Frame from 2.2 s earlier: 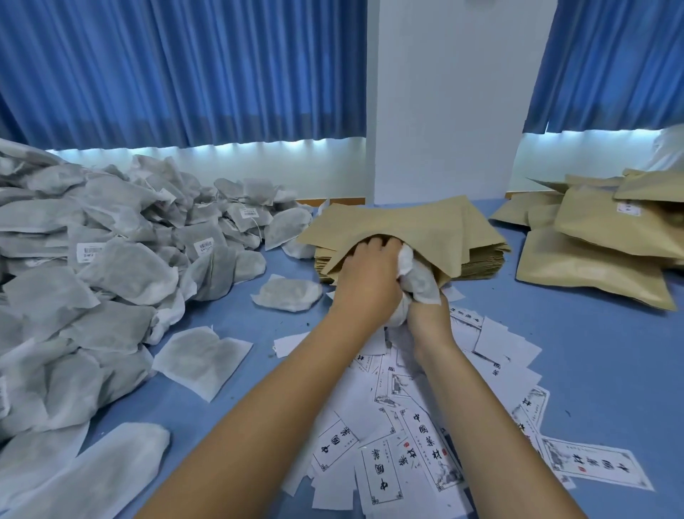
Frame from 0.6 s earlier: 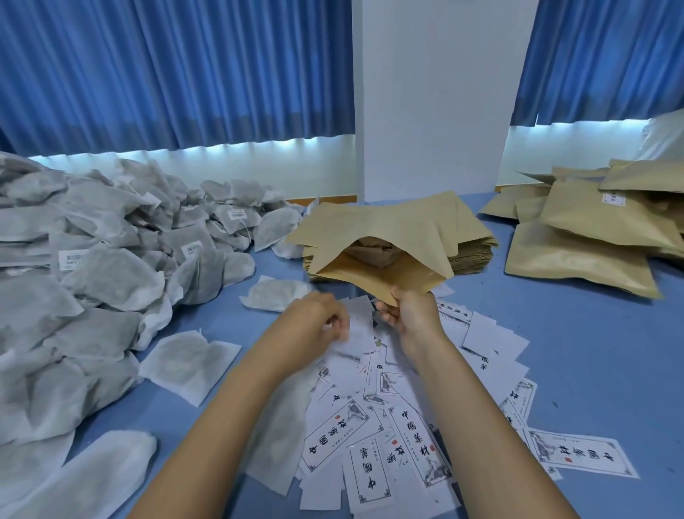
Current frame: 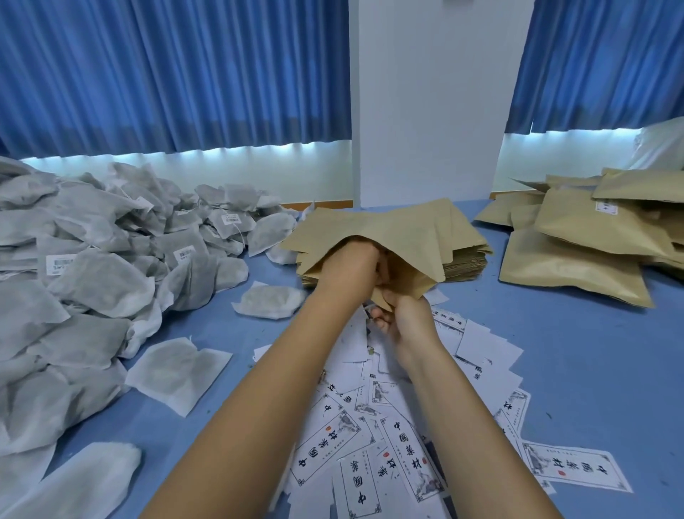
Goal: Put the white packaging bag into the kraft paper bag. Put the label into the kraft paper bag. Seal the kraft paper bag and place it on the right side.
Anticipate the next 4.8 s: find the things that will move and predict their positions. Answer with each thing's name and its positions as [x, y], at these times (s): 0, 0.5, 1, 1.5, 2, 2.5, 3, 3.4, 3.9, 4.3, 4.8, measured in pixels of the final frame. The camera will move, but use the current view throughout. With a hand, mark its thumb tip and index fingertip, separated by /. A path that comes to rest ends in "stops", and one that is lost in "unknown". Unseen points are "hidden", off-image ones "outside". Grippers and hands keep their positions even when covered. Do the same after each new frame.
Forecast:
kraft paper bag: [372, 244] [372, 249] [360, 264] [342, 268] [338, 265] [336, 262] [343, 265] [352, 265] [365, 267] stops
left hand: [371, 272]/[381, 273] [351, 258]/[373, 248] [366, 317]/[370, 325] [329, 294]/[337, 294] [311, 283]/[331, 289] [316, 293]/[329, 294] [322, 293]/[335, 299] [334, 297]/[340, 302] [338, 305]/[341, 306] [330, 298]/[340, 312] [332, 297]/[345, 315]
right hand: [380, 294]/[376, 286] [379, 307]/[372, 296] [391, 279]/[376, 281] [394, 289]/[391, 293] [408, 286]/[410, 297] [395, 286]/[400, 293] [379, 296]/[388, 293] [376, 300]/[383, 296] [346, 303]/[347, 303] [354, 302]/[358, 299] [367, 299]/[374, 295]

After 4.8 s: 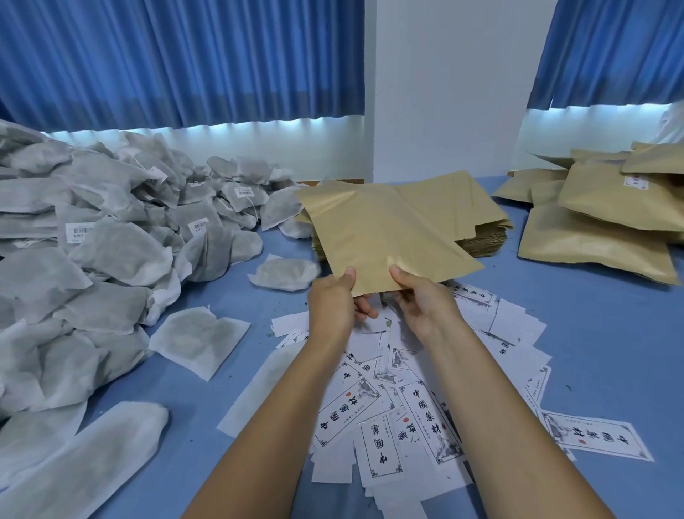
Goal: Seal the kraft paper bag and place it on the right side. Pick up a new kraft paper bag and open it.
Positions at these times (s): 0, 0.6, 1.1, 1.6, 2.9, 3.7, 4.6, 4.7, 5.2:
kraft paper bag: [382, 237] [375, 237] [378, 239] [366, 235] outside [683, 137] stops
kraft paper bag: hidden hidden hidden hidden [452, 202] [428, 200] [365, 212] [362, 219] [339, 226]
left hand: [350, 269]/[364, 286] [343, 266]/[356, 285] [344, 268]/[353, 287] [328, 271]/[337, 281] outside [454, 241]/[448, 201] [344, 266]/[372, 250] [325, 273]/[348, 255] [361, 284]/[365, 263]
right hand: [385, 272]/[392, 267] [401, 266]/[411, 259] [412, 267]/[422, 262] [437, 271]/[438, 270] outside [582, 288]/[561, 278] [401, 252]/[396, 259] [401, 262]/[402, 260] [371, 263]/[374, 274]

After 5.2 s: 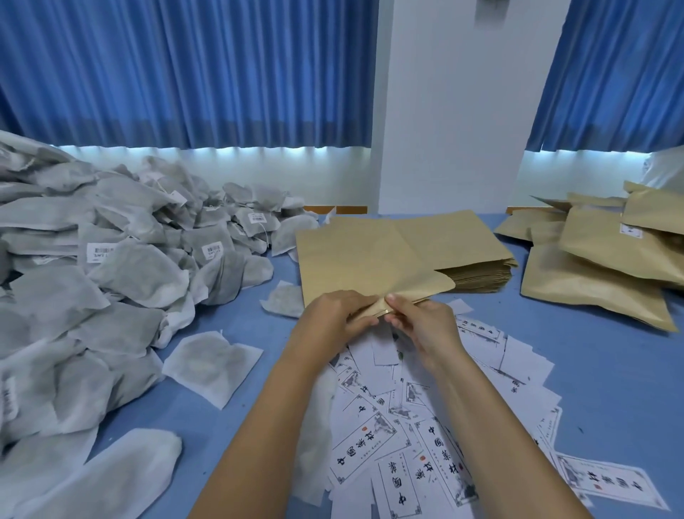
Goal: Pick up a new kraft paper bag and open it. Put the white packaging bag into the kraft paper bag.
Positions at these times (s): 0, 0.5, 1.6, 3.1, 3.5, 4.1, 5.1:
kraft paper bag: [366, 262] [359, 266] [353, 253] [410, 262] [428, 263] [388, 256] [364, 257]
bunch of white sachets: [283, 300] [283, 300] hidden [304, 305] [349, 298] [400, 292] [379, 271]
left hand: [377, 316]/[380, 295] [363, 300]/[362, 306] [330, 292]/[337, 265] [327, 313]/[311, 295] [363, 302]/[366, 290] [401, 266]/[397, 265] [230, 295]/[235, 276]
right hand: [386, 296]/[389, 307] [373, 297]/[374, 301] [410, 315]/[394, 310] [419, 299]/[417, 298] [430, 301]/[426, 299] [394, 304]/[386, 315] [388, 291]/[383, 296]

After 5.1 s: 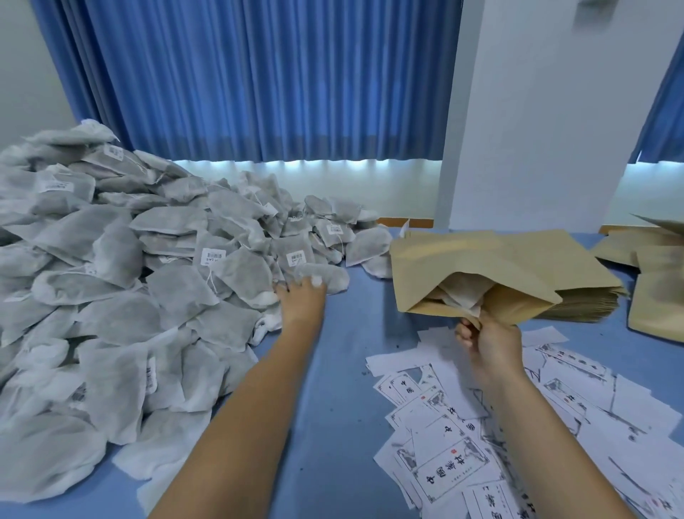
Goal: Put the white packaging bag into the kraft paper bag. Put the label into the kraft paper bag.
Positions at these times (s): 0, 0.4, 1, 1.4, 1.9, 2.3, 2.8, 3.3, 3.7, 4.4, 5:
kraft paper bag: [468, 276] [489, 279] [479, 269] [450, 265] [493, 276] [497, 278] [494, 274] [491, 275] [509, 275] [486, 282] [465, 286]
bunch of white sachets: [465, 290] [482, 294] [489, 290] [495, 288] [501, 285] [505, 287] hidden hidden hidden hidden hidden
white sachet: [302, 278] [421, 296] [536, 306] [514, 294] [490, 280] [493, 283] hidden hidden hidden hidden hidden
white paper label: hidden hidden hidden hidden [466, 360] [479, 349] [515, 312] hidden hidden hidden hidden
left hand: [313, 302]/[318, 284] [402, 315]/[406, 307] [494, 304]/[499, 299] [472, 276]/[456, 245] [473, 405]/[464, 371] [479, 331]/[471, 346] [491, 300]/[490, 309] [480, 318]/[476, 318] [479, 272]/[503, 255] [493, 314]/[505, 337] [433, 298]/[448, 310]
right hand: [477, 311]/[474, 316] [489, 320]/[485, 314] [491, 324]/[497, 309] [471, 316]/[471, 305] [502, 322]/[493, 319] [502, 328]/[499, 324] [497, 326]/[493, 313] [489, 327]/[483, 314] [484, 331]/[478, 319] [509, 305]/[488, 307] [494, 311]/[479, 305]

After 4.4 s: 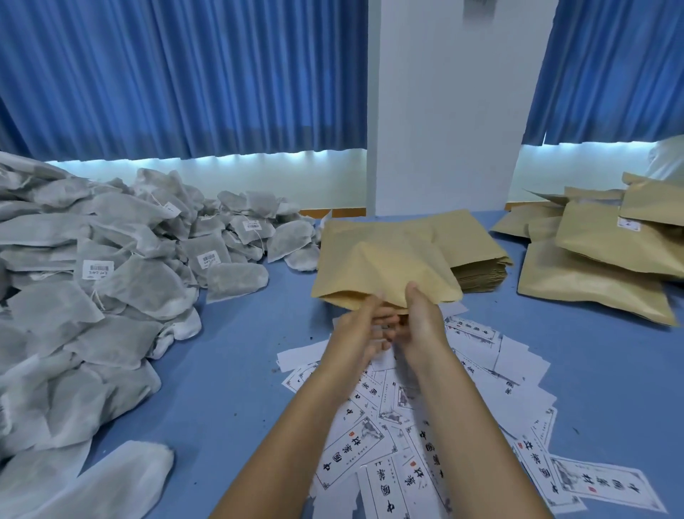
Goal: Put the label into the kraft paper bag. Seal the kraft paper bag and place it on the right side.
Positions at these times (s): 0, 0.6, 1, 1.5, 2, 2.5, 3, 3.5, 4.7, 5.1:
kraft paper bag: [383, 265] [365, 271] [367, 270] [364, 268] [367, 270] [363, 270] [350, 271] [353, 273] [366, 275] [379, 273]
left hand: [386, 296]/[399, 317] [334, 287]/[352, 297] [341, 306]/[352, 306] [330, 306]/[331, 306] [332, 307]/[333, 306] [327, 305]/[329, 303] [347, 309]/[343, 300] [350, 311]/[349, 303] [363, 310]/[364, 308] [353, 315]/[345, 310]
right hand: [407, 285]/[389, 290] [392, 292]/[381, 288] [418, 300]/[422, 305] [420, 296]/[424, 303] [409, 304]/[417, 307] [395, 305]/[404, 307] [402, 299]/[403, 306] [390, 305]/[397, 307] [374, 315]/[378, 312] [375, 309]/[384, 305]

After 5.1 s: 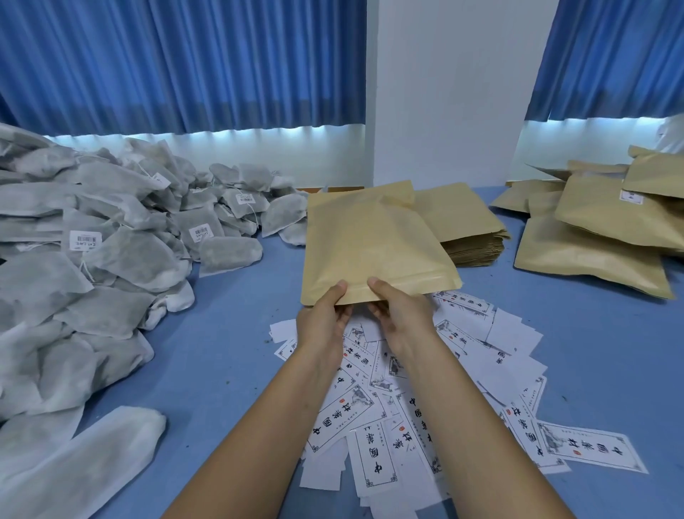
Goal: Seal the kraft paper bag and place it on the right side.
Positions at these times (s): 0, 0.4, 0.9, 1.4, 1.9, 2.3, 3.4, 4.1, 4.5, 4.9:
kraft paper bag: [373, 244] [377, 244] [379, 246] [379, 246] [365, 244] [358, 244] outside outside outside hidden
left hand: [346, 286]/[338, 282] [342, 284]/[338, 288] [337, 280]/[348, 295] [343, 277]/[351, 293] [321, 272]/[329, 283] [313, 280]/[317, 289] outside outside [583, 275]/[590, 248] [306, 230]/[308, 223]
right hand: [368, 280]/[377, 276] [367, 280]/[377, 278] [353, 290]/[360, 288] [377, 281]/[387, 276] [407, 271]/[420, 277] [420, 293]/[418, 290] outside outside [577, 277]/[548, 263] [309, 238]/[293, 239]

